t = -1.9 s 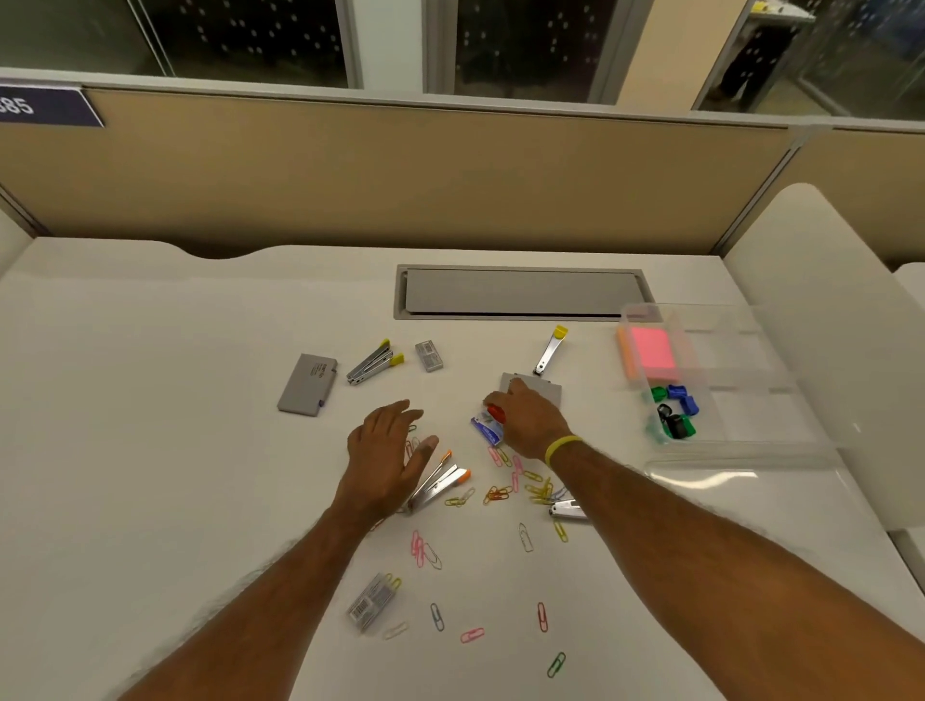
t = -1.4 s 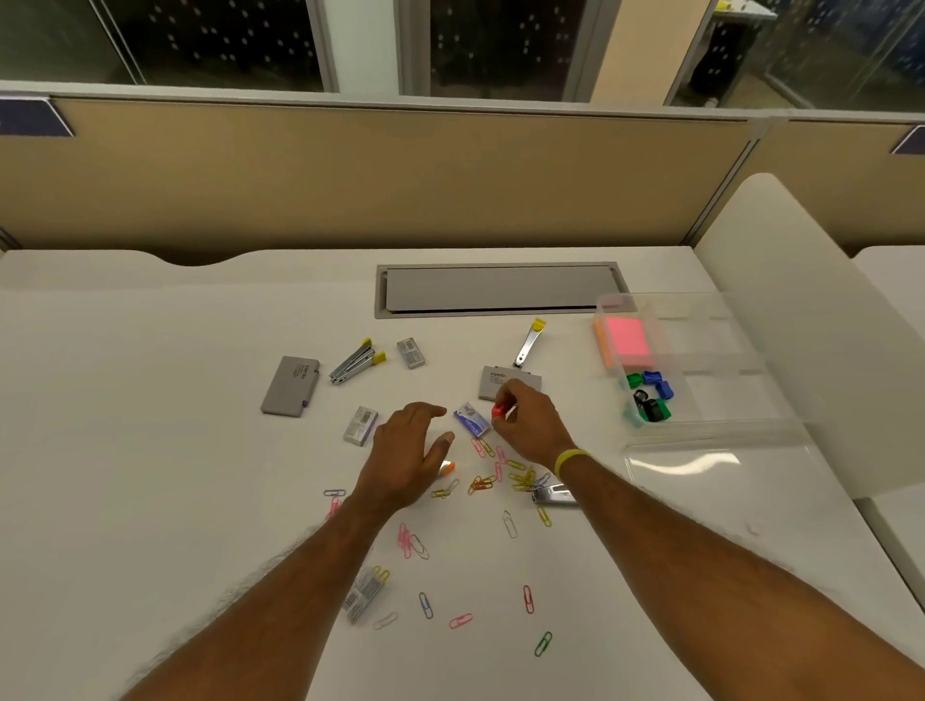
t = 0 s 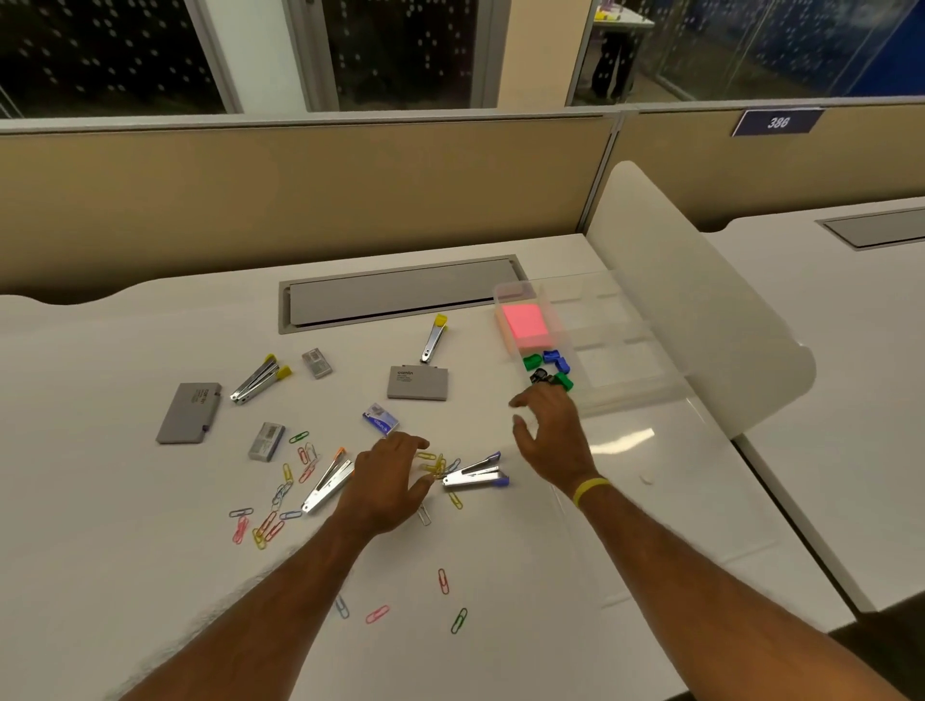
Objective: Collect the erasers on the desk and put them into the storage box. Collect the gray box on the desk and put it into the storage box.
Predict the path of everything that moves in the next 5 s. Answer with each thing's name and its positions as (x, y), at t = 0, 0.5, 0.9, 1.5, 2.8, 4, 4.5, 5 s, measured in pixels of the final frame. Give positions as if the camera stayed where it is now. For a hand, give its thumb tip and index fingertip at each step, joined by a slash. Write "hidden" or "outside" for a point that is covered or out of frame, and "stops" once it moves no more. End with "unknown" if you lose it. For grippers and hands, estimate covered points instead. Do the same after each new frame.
flat gray box: (418, 382) (418, 382) (418, 381) (425, 386) (100, 481) (286, 479) (411, 464) (539, 382)
flat gray box: (189, 412) (189, 412) (189, 412) (189, 412) (178, 418) (283, 471) (411, 457) (543, 378)
left hand: (432, 476)/(426, 442) (406, 480)/(395, 448) (373, 452)/(353, 415) (356, 436)/(335, 404) (46, 461)/(113, 453) (258, 434)/(295, 439) (419, 445)/(428, 444) (508, 388)/(503, 390)
right hand: (519, 419)/(514, 406) (441, 443)/(442, 422) (427, 408)/(439, 369) (423, 406)/(444, 384) (174, 453)/(177, 389) (272, 524)/(264, 431) (407, 512)/(402, 407) (545, 423)/(532, 341)

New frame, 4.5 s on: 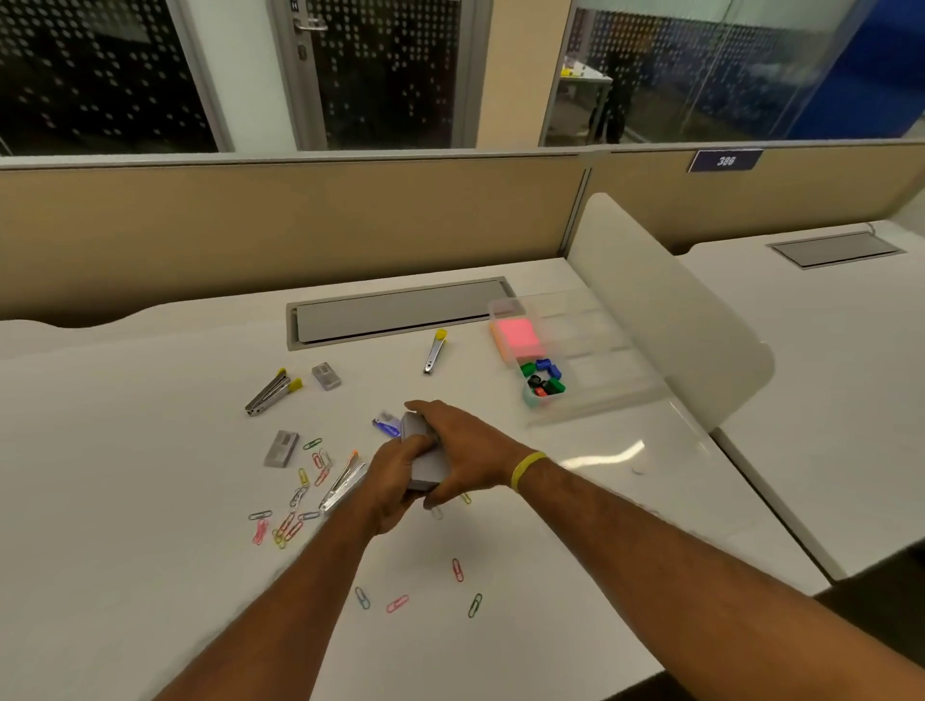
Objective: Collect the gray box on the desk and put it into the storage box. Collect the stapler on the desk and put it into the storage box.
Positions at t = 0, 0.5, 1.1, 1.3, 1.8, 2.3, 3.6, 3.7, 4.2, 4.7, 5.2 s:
flat gray box: (425, 457) (537, 380) (561, 319) (557, 320) (559, 327) stops
flat gray box: (425, 449) (540, 377) (563, 315) (559, 316) (558, 325) stops
blue-tipped stapler: (484, 468) (484, 468) (484, 468) (484, 468) (484, 468) (484, 468) (476, 474) (474, 465) (354, 489) (234, 519) (256, 499)
left hand: (433, 437)/(440, 438) (510, 385)/(504, 389) (515, 374)/(506, 369) (518, 374)/(504, 366) (527, 376)/(511, 369) (505, 393)/(472, 369) (384, 505)/(354, 453) (387, 497)/(364, 451) (361, 509)/(360, 490) (224, 484)/(253, 495) (244, 466)/(276, 479)
right hand: (426, 498)/(416, 404) (545, 416)/(528, 345) (574, 342)/(551, 297) (569, 342)/(545, 298) (570, 343)/(548, 295) (527, 358)/(524, 309) (485, 485)/(480, 466) (473, 486)/(465, 464) (347, 504)/(352, 475) (357, 486)/(336, 463) (322, 479)/(316, 455)

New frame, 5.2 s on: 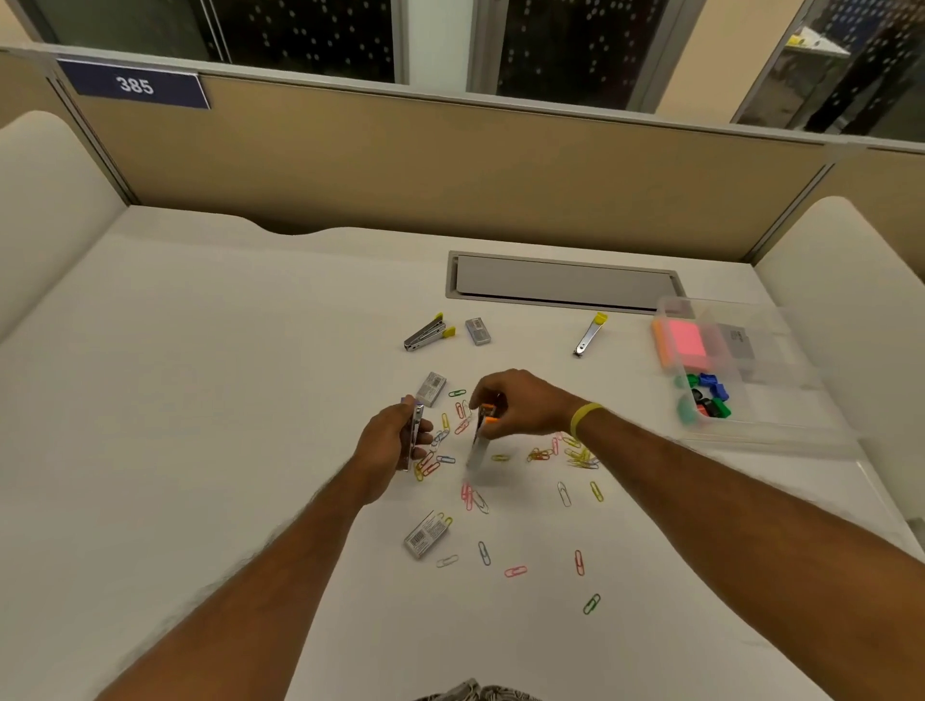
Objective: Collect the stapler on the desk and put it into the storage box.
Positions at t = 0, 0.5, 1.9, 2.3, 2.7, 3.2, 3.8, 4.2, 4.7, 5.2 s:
blue-tipped stapler: (413, 432) (430, 441) (436, 386) (422, 374) (395, 384) (371, 382) (360, 377) (378, 368) (477, 386) (607, 404)
orange-tipped stapler: (481, 439) (442, 441) (453, 382) (437, 369) (404, 377) (381, 375) (371, 371) (390, 362) (489, 382) (624, 403)
yellow-tipped stapler: (590, 334) (590, 334) (578, 325) (460, 345) (415, 371) (393, 373) (383, 369) (402, 359) (500, 381) (633, 410)
yellow-tipped stapler: (429, 334) (429, 334) (429, 334) (429, 334) (429, 334) (429, 334) (428, 344) (426, 352) (514, 381) (646, 414)
left hand: (410, 398)/(431, 419) (426, 395)/(449, 404) (460, 377)/(457, 368) (441, 360)/(440, 351) (409, 365)/(411, 359) (391, 362)/(386, 360) (379, 357)/(375, 354) (405, 348)/(399, 347) (501, 373)/(497, 368) (641, 406)/(637, 395)
right hand: (475, 433)/(471, 408) (426, 411)/(442, 395) (568, 335)/(576, 343) (457, 366)/(473, 365) (420, 379)/(425, 377) (426, 335)/(441, 326) (418, 335)/(417, 320) (418, 348)/(427, 327) (515, 367)/(510, 359) (648, 407)/(636, 391)

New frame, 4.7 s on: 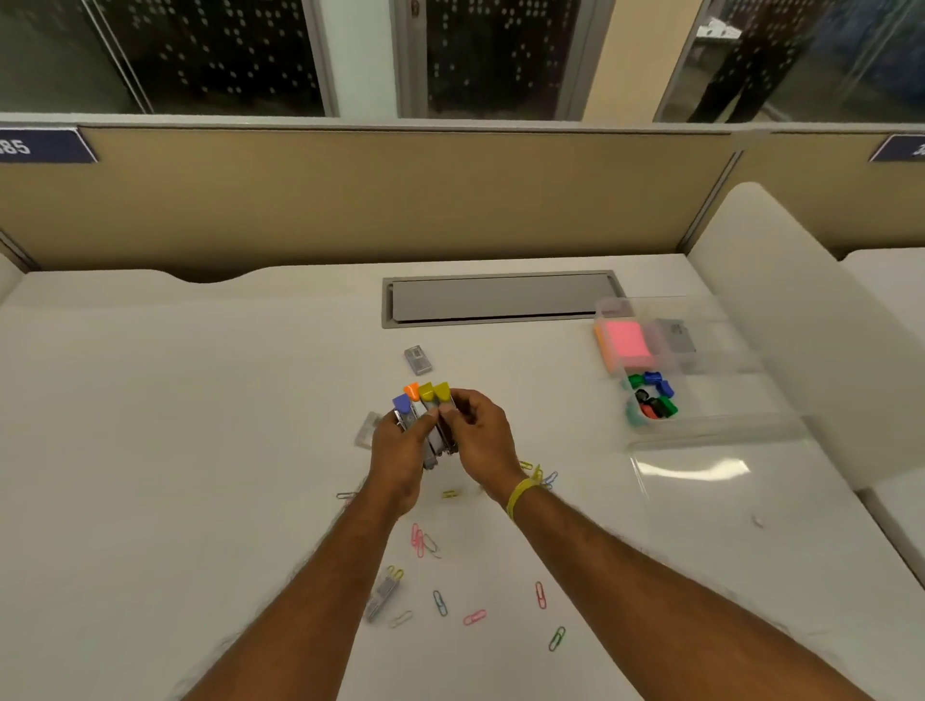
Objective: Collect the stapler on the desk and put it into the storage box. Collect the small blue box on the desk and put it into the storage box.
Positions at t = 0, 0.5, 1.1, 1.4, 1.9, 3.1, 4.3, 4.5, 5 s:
blue-tipped stapler: (412, 425) (547, 424) (711, 368) (709, 368) (705, 373) (697, 393) stops
orange-tipped stapler: (423, 419) (562, 421) (716, 367) (713, 366) hidden (703, 391) stops
yellow-tipped stapler: (434, 416) (574, 427) (729, 374) (725, 368) (718, 372) (711, 389) stops
yellow-tipped stapler: (447, 416) (586, 429) (742, 377) (738, 368) (723, 375) (722, 388) stops
small blue staple box: (477, 422) (477, 422) (477, 422) (477, 422) (477, 422) (477, 422) (477, 422) (469, 417) (394, 404)
left hand: (433, 408)/(431, 402) (579, 423)/(576, 410) (722, 350)/(734, 367) (721, 374)/(711, 377) (719, 370)/(706, 377) (616, 463)/(557, 406) (419, 492)/(389, 443) (409, 477)/(384, 436) (409, 421)/(390, 382)
right hand: (446, 401)/(440, 393) (587, 422)/(574, 406) (731, 375)/(725, 366) (723, 368)/(724, 361) (724, 380)/(725, 391) (598, 464)/(617, 410) (473, 442)/(483, 408) (469, 428)/(469, 401) (390, 407)/(390, 399)

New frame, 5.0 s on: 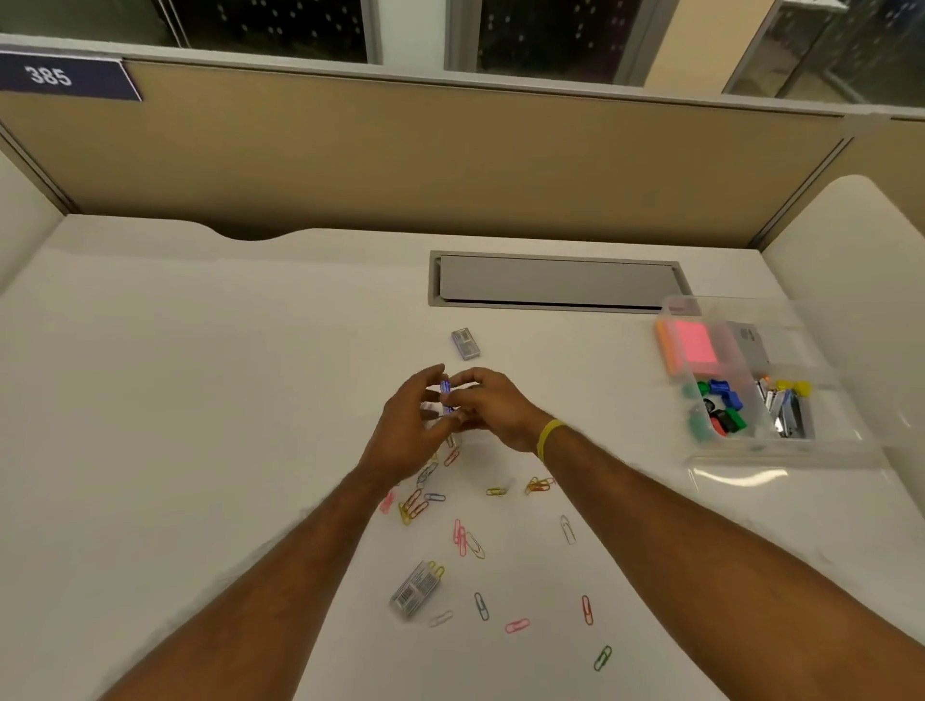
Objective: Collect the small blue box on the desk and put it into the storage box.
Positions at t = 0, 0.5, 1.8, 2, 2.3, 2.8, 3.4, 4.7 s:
small blue staple box: (447, 393) (351, 386) (373, 404) (379, 405) (382, 419) (355, 472) (373, 499) (712, 449)
small blue-gray staple box: (415, 414) (415, 414) (385, 397) (388, 399) (390, 417) (365, 460) (383, 488) (717, 448)
small blue-gray staple box: (465, 343) (465, 343) (450, 345) (403, 355) (387, 395) (371, 457) (389, 484) (737, 452)
small blue-gray staple box: (415, 590) (415, 590) (415, 590) (415, 590) (415, 590) (415, 590) (429, 515) (745, 454)
left hand: (463, 414)/(444, 369) (365, 393)/(348, 369) (370, 378)/(384, 373) (372, 382)/(386, 373) (374, 392)/(391, 385) (353, 447)/(360, 433) (373, 475)/(380, 459) (716, 421)/(712, 422)
right hand: (443, 396)/(443, 387) (403, 435)/(416, 387) (447, 350)/(451, 337) (399, 365)/(406, 347) (384, 402)/(393, 394) (412, 577)/(404, 535) (425, 536)/(435, 499) (720, 459)/(731, 433)

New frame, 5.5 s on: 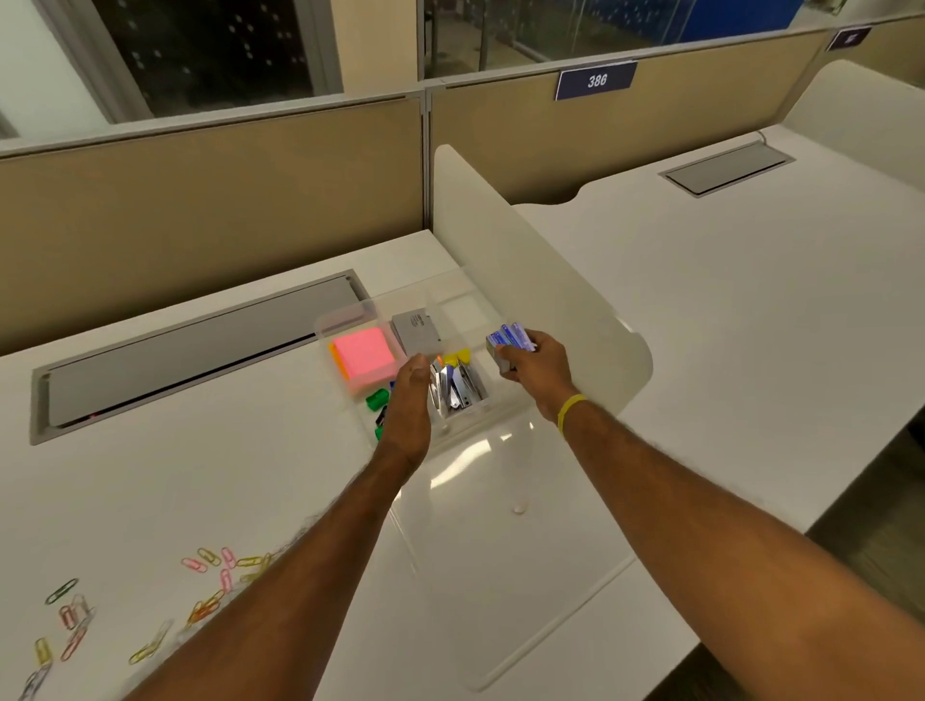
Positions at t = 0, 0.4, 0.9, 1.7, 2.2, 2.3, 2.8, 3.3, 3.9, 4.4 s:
small blue staple box: (499, 343) (490, 352) (490, 357) (487, 349) (495, 361) stops
left hand: (418, 366)/(424, 352) (415, 364)/(430, 365) (401, 383)/(397, 373) (406, 410)/(389, 391) (408, 408)/(391, 390) (408, 407)/(393, 390) (406, 402)/(396, 389) stops
right hand: (498, 348)/(507, 336) (506, 359)/(518, 340) (497, 380)/(506, 354) (489, 357)/(484, 334) (502, 372)/(492, 352) (513, 367)/(497, 356) (498, 354)/(504, 341) (488, 338)/(493, 321) (504, 373)/(512, 348) (512, 363)/(502, 353)

